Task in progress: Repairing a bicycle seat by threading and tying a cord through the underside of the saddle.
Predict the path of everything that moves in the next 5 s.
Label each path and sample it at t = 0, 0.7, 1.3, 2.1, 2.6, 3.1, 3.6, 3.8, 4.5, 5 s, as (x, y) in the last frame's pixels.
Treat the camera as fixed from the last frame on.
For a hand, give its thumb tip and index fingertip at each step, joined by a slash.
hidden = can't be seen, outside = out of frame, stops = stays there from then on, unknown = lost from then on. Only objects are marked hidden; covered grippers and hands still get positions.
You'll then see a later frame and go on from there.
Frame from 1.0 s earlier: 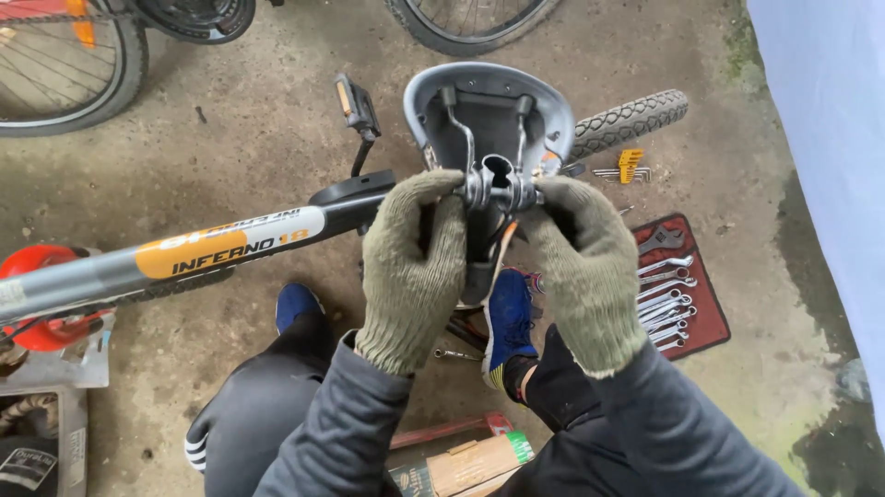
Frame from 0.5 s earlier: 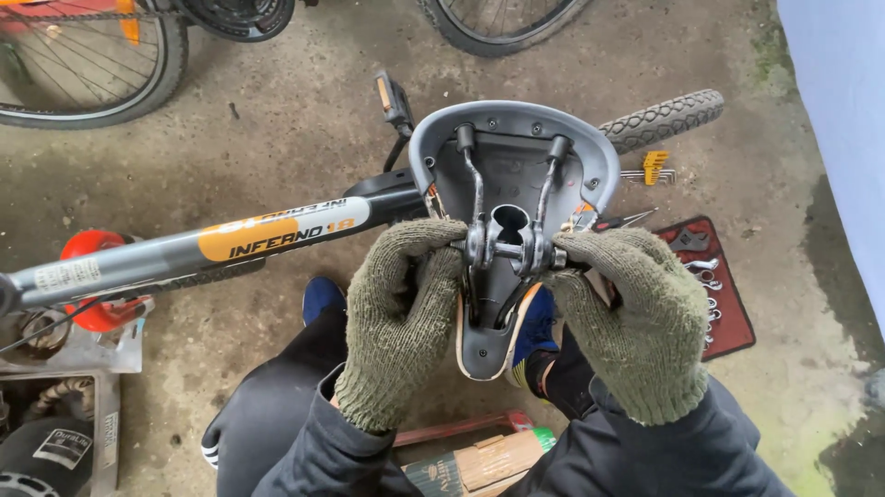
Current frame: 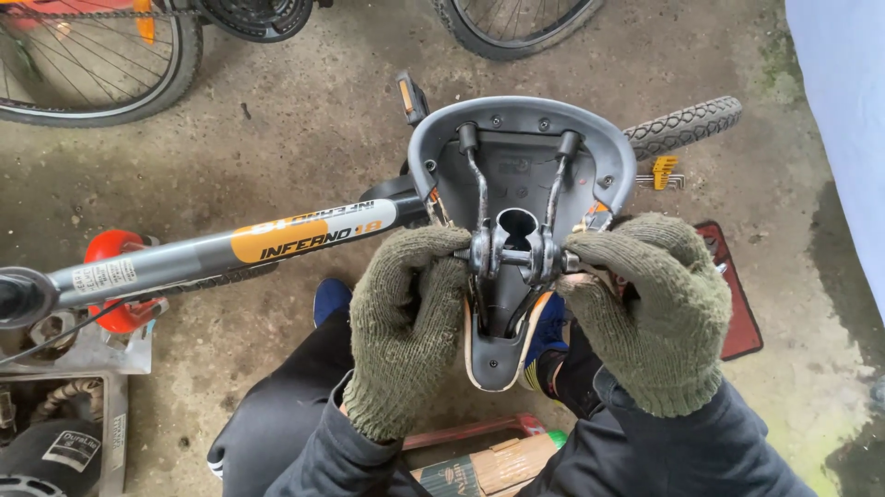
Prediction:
left hand: (454, 272)/(459, 246) (459, 267)/(464, 241) (461, 267)/(465, 238) (464, 250)/(469, 225) (471, 252)/(479, 229) (472, 250)/(478, 225) stops
right hand: (560, 279)/(578, 247) (572, 267)/(584, 232) (570, 265)/(585, 229) (566, 255)/(599, 207) (563, 262)/(583, 221) (559, 261)/(574, 223) (561, 261)/(579, 222) (569, 256)/(570, 220) (567, 263)/(570, 215) (564, 251)/(566, 225)

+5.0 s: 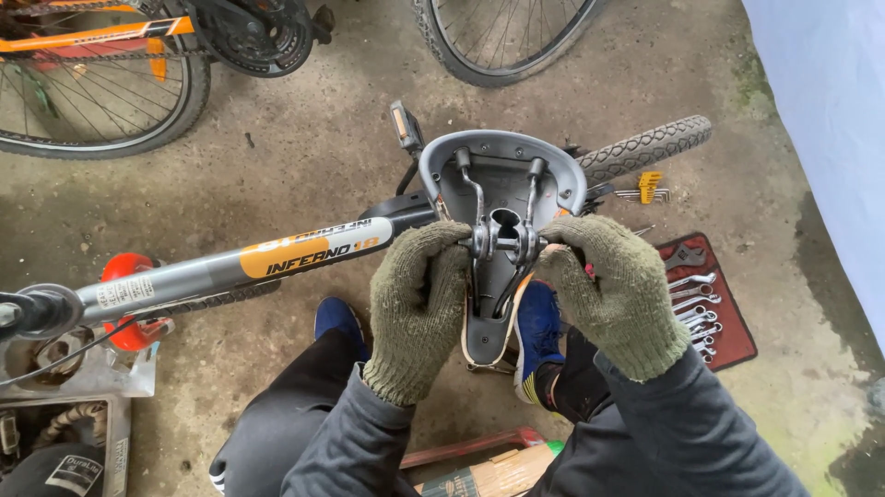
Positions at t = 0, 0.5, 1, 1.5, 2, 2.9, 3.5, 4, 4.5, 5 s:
left hand: (458, 260)/(461, 233) (456, 254)/(460, 230) (455, 256)/(459, 233) (452, 252)/(460, 231) (449, 253)/(460, 232) (443, 256)/(453, 234) stops
right hand: (545, 258)/(546, 234) (544, 258)/(544, 228) (542, 262)/(542, 232) (534, 266)/(550, 235) (539, 273)/(554, 248) (535, 277)/(550, 248) (535, 280)/(546, 248) (531, 286)/(535, 254) (529, 289)/(542, 255) (529, 275)/(540, 215)

